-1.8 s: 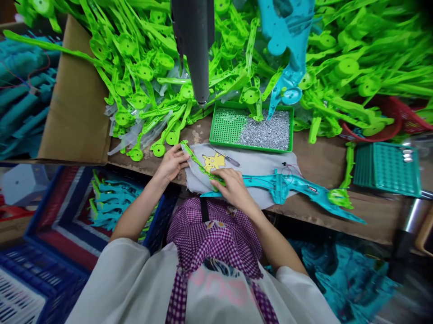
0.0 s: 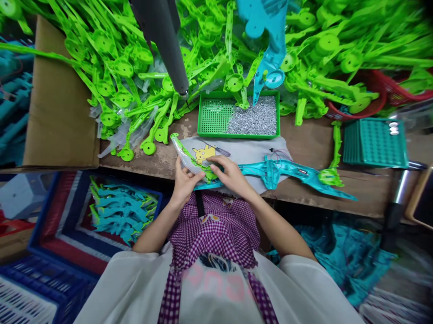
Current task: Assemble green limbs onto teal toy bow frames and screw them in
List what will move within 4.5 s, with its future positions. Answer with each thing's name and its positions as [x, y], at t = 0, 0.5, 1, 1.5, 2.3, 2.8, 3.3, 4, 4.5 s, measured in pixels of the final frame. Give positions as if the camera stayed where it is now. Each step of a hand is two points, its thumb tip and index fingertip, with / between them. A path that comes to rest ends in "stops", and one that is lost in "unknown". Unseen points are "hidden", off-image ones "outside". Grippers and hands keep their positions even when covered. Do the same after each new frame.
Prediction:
left hand: [206, 173]/[181, 152] [201, 168]/[187, 153] [182, 163]/[177, 155] [158, 153]/[143, 142] [174, 160]/[181, 152] [178, 161]/[184, 153] [177, 161]/[184, 154] [152, 149]/[147, 137] [148, 120]/[142, 110]
right hand: [211, 166]/[203, 161] [208, 165]/[201, 161] [207, 167]/[201, 165] [206, 169]/[201, 165] [181, 142]/[180, 141] [183, 146]/[183, 147] [183, 147]/[183, 148] [198, 168]/[196, 168] [208, 185]/[197, 183]

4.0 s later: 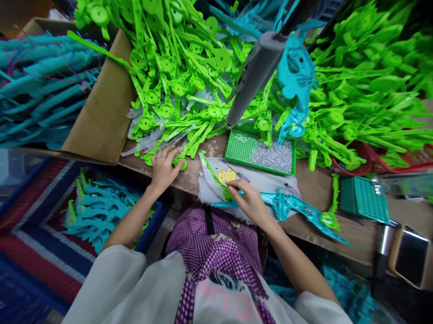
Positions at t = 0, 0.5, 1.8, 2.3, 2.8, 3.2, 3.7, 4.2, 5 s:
clear plastic blade strip: hidden hidden [170, 111] [183, 148] [243, 146] [243, 201] [242, 191] [229, 159] [213, 159]
left hand: [181, 158]/[179, 146] [184, 131]/[180, 121] [159, 130]/[156, 130] [151, 163]/[151, 164] [200, 134]/[200, 139] [214, 180]/[213, 183] [196, 171]/[187, 159] [187, 166]/[175, 154] [156, 148]/[167, 154]
right hand: [228, 187]/[223, 186] [233, 206]/[223, 201] [233, 205]/[226, 201] [232, 209]/[224, 206] [253, 207]/[249, 200] [259, 210]/[267, 192] [257, 210]/[257, 195] [230, 167]/[235, 163] [217, 170]/[218, 165]

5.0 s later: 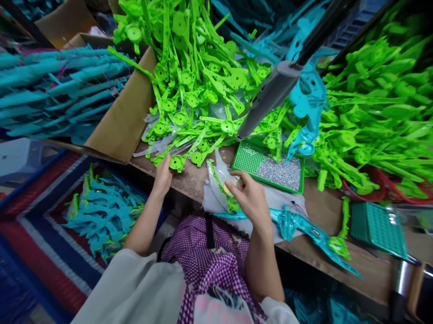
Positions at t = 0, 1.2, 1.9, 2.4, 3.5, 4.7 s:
clear plastic blade strip: [223, 168] [204, 157] [185, 142] [224, 81] stops
green limb cover half: hidden [250, 185] [230, 198] [231, 194] [220, 185] [223, 187]
green plastic limb half: [189, 149] [208, 165] [187, 150] [237, 82] stops
left hand: [169, 153]/[177, 159] [207, 188]/[205, 174] [179, 165]/[178, 159] [218, 84]/[204, 74] [212, 173]/[214, 169] [215, 162]/[209, 158]
right hand: [225, 180]/[227, 175] [252, 202]/[247, 193] [237, 217]/[233, 205] [240, 212]/[238, 204] [224, 199]/[223, 190] [231, 218]/[233, 205]

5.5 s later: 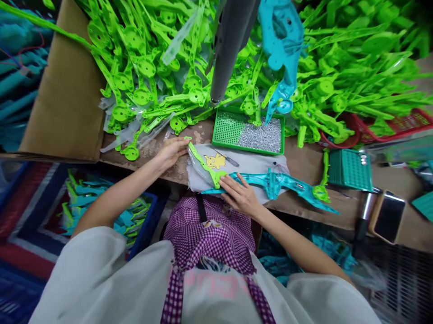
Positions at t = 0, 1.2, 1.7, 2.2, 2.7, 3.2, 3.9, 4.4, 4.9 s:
grey electric screwdriver: [232, 38] [245, 50] [247, 61] [248, 60] [241, 70] [200, 87] [187, 91] [260, 61] [252, 66]
left hand: [190, 141]/[188, 140] [194, 147]/[187, 142] [198, 148]/[189, 143] [198, 150]/[190, 142] [200, 151]/[191, 143] [198, 150]/[191, 143] [199, 150]/[190, 144] [202, 160]/[192, 142] [206, 162]/[192, 144]
right hand: [223, 194]/[219, 182] [230, 65]/[222, 69] [233, 71]/[223, 75] [233, 71]/[220, 76] [228, 88]/[209, 89] [189, 101]/[182, 109] [174, 110]/[175, 119] [247, 73]/[236, 79] [239, 79]/[229, 85]

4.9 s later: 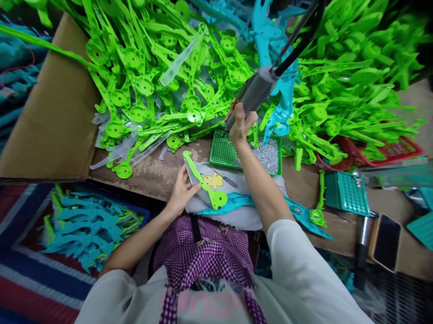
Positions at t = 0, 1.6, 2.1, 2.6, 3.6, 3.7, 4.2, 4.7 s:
grey electric screwdriver: [252, 95] [230, 153] hidden hidden [295, 94] [291, 95] [260, 96] [262, 97]
left hand: [203, 184]/[189, 163] [209, 182]/[193, 161] [206, 181]/[191, 161] [213, 187]/[211, 174] [222, 190]/[218, 188] stops
right hand: [239, 104]/[228, 107] [204, 170]/[203, 168] unknown

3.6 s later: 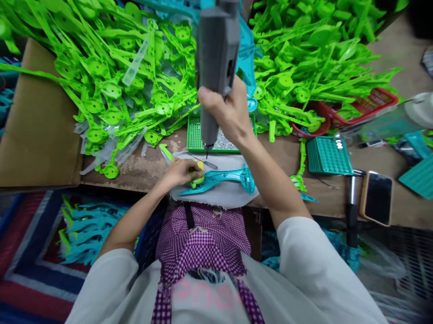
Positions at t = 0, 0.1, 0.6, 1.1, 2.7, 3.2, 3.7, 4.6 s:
grey electric screwdriver: [216, 67] [224, 70] [216, 80] [218, 80] [206, 158] [211, 162] [215, 165] [225, 101]
teal toy bow frame: [245, 178] [245, 178] [245, 178] [245, 178] [245, 178] [245, 178] [245, 178] [222, 178]
green limb cover half: [181, 167] [180, 168] [181, 166] [181, 167] [181, 168] [180, 167] [182, 170] [163, 172]
left hand: [202, 175]/[200, 174] [202, 176]/[200, 175] [202, 176]/[199, 176] [202, 176]/[199, 176] [196, 175]/[198, 176] [198, 176]/[198, 173] [198, 178]/[201, 176] [179, 175]/[180, 176]
right hand: [196, 89]/[202, 94] [204, 76]/[204, 83] [207, 80]/[197, 93] [208, 85]/[197, 95] [193, 179]/[180, 164] unknown

